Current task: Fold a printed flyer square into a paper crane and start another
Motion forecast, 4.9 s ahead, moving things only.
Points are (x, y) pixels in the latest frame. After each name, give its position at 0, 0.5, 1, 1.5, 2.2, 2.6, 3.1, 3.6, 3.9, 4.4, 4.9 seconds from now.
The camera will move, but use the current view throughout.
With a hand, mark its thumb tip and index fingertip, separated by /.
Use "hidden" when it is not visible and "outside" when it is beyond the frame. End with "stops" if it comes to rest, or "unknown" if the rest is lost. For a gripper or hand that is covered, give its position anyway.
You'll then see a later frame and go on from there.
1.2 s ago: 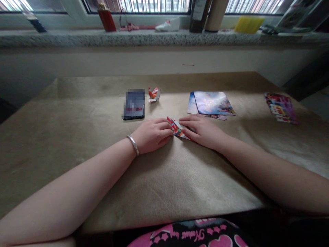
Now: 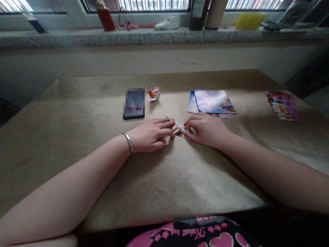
partly folded red and white flyer paper: (178, 130) (174, 133) (175, 135) (177, 137) (176, 131) (177, 125) (176, 131) (175, 129) (176, 131) (176, 135) (175, 133)
left hand: (163, 140)/(174, 137) (169, 132)/(173, 127) (169, 135)/(168, 130) (171, 137)/(172, 129) (169, 130)/(171, 125) (169, 126)/(171, 127) (170, 135)/(174, 135) (165, 129)/(166, 128) (168, 129)/(170, 129) (172, 132)/(173, 126) (172, 133)/(170, 125)
right hand: (185, 133)/(187, 132) (179, 137)/(176, 132) (181, 136)/(179, 133) (181, 135)/(180, 130) (181, 131)/(176, 122) (184, 126)/(184, 127) (181, 138)/(181, 135) (184, 133)/(178, 134) (181, 135)/(177, 130) (178, 134)/(178, 133) (178, 132)/(179, 123)

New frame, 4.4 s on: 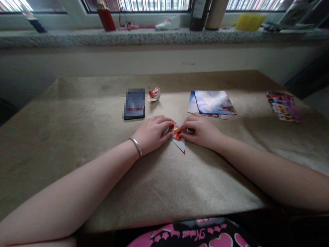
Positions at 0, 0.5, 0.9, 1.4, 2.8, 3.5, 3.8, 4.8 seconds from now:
partly folded red and white flyer paper: (177, 136) (176, 134) (176, 133) (176, 134) (177, 132) (176, 131) (176, 133) (177, 129)
left hand: (174, 133)/(175, 127) (173, 135)/(172, 126) (171, 132)/(172, 125) (172, 132)/(172, 131) (171, 134)/(173, 133) (167, 132)/(169, 134) (170, 134)/(170, 133) (170, 135)/(174, 128)
right hand: (180, 135)/(179, 134) (179, 134)/(181, 124) (179, 133)/(177, 124) (180, 132)/(178, 131) (184, 134)/(179, 133) (184, 136)/(183, 133) (180, 140)/(182, 133) (188, 132)/(180, 131)

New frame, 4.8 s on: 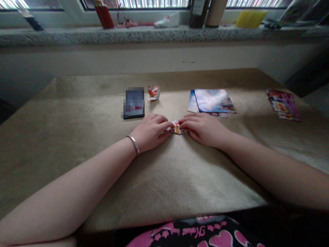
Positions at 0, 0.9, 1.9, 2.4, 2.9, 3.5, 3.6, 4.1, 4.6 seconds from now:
left hand: (170, 134)/(174, 127) (168, 133)/(170, 132) (170, 135)/(170, 135) (172, 138)/(172, 138) (172, 138)/(175, 137) (173, 135)/(171, 135) (174, 136)/(171, 135) (176, 133)/(170, 133) (172, 135)/(177, 133)
right hand: (188, 130)/(179, 130) (182, 133)/(180, 130) (180, 136)/(180, 136) (181, 137)/(180, 137) (181, 134)/(179, 136) (181, 133)/(180, 135) (181, 133)/(180, 134) (179, 135)/(180, 134) (179, 132)/(180, 133)

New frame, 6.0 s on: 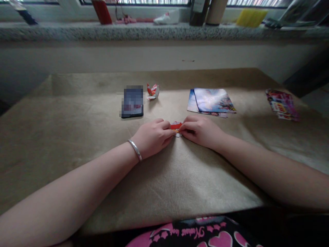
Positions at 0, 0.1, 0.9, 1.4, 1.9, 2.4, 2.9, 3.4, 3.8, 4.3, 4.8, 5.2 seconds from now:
left hand: (174, 136)/(175, 135) (174, 136)/(175, 135) (169, 138)/(174, 136) (169, 137)/(171, 136) (163, 136)/(169, 137) (162, 137)/(170, 138) (161, 136)/(169, 138) (173, 139)/(175, 134) (173, 139)/(174, 132) (172, 140)/(178, 131) (174, 141)/(178, 131) (177, 152)/(178, 129)
right hand: (181, 132)/(180, 133) (181, 133)/(180, 133) (184, 134)/(181, 135) (184, 135)/(182, 136) (191, 134)/(182, 136) (193, 133)/(185, 136) (195, 134)/(187, 136) (190, 132)/(185, 133) (190, 134)/(184, 136) (187, 134)/(178, 132) (185, 134)/(181, 131) (184, 137)/(181, 134)

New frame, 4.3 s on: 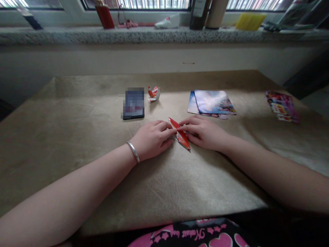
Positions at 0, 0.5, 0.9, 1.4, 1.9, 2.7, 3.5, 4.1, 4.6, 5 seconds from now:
left hand: (173, 141)/(179, 132) (174, 142)/(178, 132) (177, 153)/(178, 131) (168, 144)/(179, 129) (171, 134)/(174, 133) (175, 137)/(171, 135) (172, 136)/(169, 136) (171, 137)/(175, 134) stops
right hand: (187, 135)/(178, 133) (185, 135)/(181, 133) (184, 138)/(181, 135) (187, 135)/(181, 134) (185, 135)/(181, 134) (183, 136)/(180, 136) (177, 138)/(176, 137) (178, 133)/(178, 134) (180, 134)/(179, 135) (181, 135)/(179, 135)

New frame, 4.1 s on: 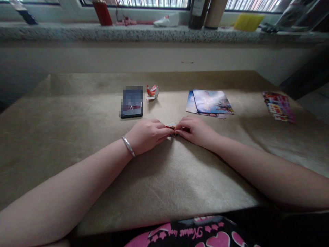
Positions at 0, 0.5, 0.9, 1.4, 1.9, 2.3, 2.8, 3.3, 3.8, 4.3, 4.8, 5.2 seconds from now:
left hand: (169, 135)/(173, 133) (167, 136)/(172, 134) (168, 135)/(173, 134) (168, 134)/(171, 134) (167, 134)/(171, 134) (168, 134)/(170, 133) (166, 137)/(173, 135) (164, 136)/(172, 135) (161, 136)/(166, 137) (160, 133)/(165, 138) stops
right hand: (176, 132)/(176, 133) (178, 133)/(177, 134) (179, 133)/(177, 134) (179, 132)/(177, 134) (179, 132)/(178, 133) (179, 132)/(176, 133) (179, 134)/(177, 135) (182, 134)/(177, 136) (183, 134)/(179, 136) (187, 134)/(183, 136) (189, 134)/(183, 137) (190, 135)/(185, 138)

